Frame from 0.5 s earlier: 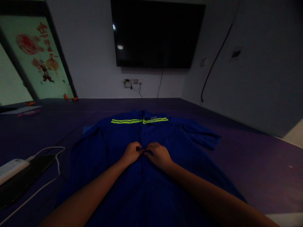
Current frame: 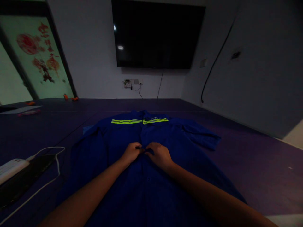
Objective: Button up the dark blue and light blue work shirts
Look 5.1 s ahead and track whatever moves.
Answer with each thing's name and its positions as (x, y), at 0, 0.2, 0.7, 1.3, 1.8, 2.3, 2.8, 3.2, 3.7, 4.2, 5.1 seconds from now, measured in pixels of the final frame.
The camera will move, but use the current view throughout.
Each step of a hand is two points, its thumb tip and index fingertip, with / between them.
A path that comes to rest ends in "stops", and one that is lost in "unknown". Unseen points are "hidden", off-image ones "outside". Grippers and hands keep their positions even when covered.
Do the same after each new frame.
left hand: (145, 150)/(142, 151) (146, 149)/(143, 152) (146, 147)/(141, 153) (146, 145)/(142, 152) (146, 145)/(142, 152) (145, 145)/(143, 151) (146, 146)/(143, 151) (147, 147)/(144, 152) (148, 146)/(144, 152) (147, 146)/(147, 151) (148, 156)/(142, 166)
right hand: (147, 153)/(145, 151) (146, 153)/(145, 151) (145, 154)/(145, 153) (147, 153)/(145, 153) (147, 153)/(145, 154) (147, 152)/(143, 151) (146, 150)/(146, 152) (146, 150)/(147, 152) (146, 149)/(148, 152) (147, 150)/(149, 153) (147, 168)/(156, 175)

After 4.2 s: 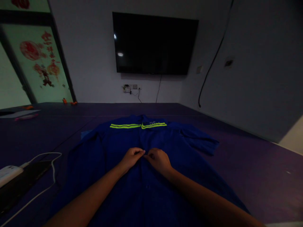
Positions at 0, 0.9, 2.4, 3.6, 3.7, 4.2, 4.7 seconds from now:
left hand: (146, 151)/(146, 156) (147, 162)/(140, 172) (149, 181)/(142, 185) (150, 179)/(144, 185) (150, 179)/(143, 184) (149, 175)/(141, 179) (151, 173)/(144, 180)
right hand: (146, 155)/(148, 158) (146, 174)/(155, 181) (149, 195)/(148, 187) (148, 190)/(151, 190) (147, 190)/(152, 190) (145, 186)/(149, 180) (149, 176)/(152, 176)

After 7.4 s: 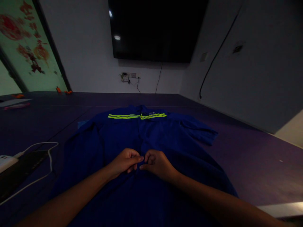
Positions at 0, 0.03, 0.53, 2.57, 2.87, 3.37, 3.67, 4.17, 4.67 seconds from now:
left hand: (146, 158)/(138, 165) (146, 158)/(138, 165) (143, 152)/(139, 161) (137, 128)/(138, 127) (137, 121)/(137, 118) (138, 120)/(138, 119) (138, 120)/(139, 121) (137, 118)/(139, 119) (135, 120)/(137, 119)
right hand: (139, 170)/(145, 164) (139, 170)/(145, 164) (143, 175)/(142, 159) (143, 121)/(141, 122) (142, 122)/(140, 122) (141, 119)/(140, 118) (141, 119)/(141, 118) (141, 118)/(140, 118) (140, 119)/(138, 118)

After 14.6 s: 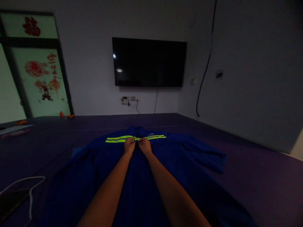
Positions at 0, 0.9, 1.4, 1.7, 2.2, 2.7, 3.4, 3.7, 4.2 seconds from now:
left hand: (135, 143)/(135, 138) (135, 143)/(134, 138) (135, 143)/(134, 138) (136, 144)/(135, 138) (136, 145)/(136, 139) (135, 146)/(137, 141) (136, 158)/(138, 149) stops
right hand: (140, 143)/(138, 143) (139, 145)/(137, 145) (138, 144)/(136, 143) (139, 144)/(137, 140) (143, 143)/(141, 141) (143, 147)/(140, 145) (139, 153)/(140, 155) (136, 153)/(142, 160) (140, 152)/(140, 155)

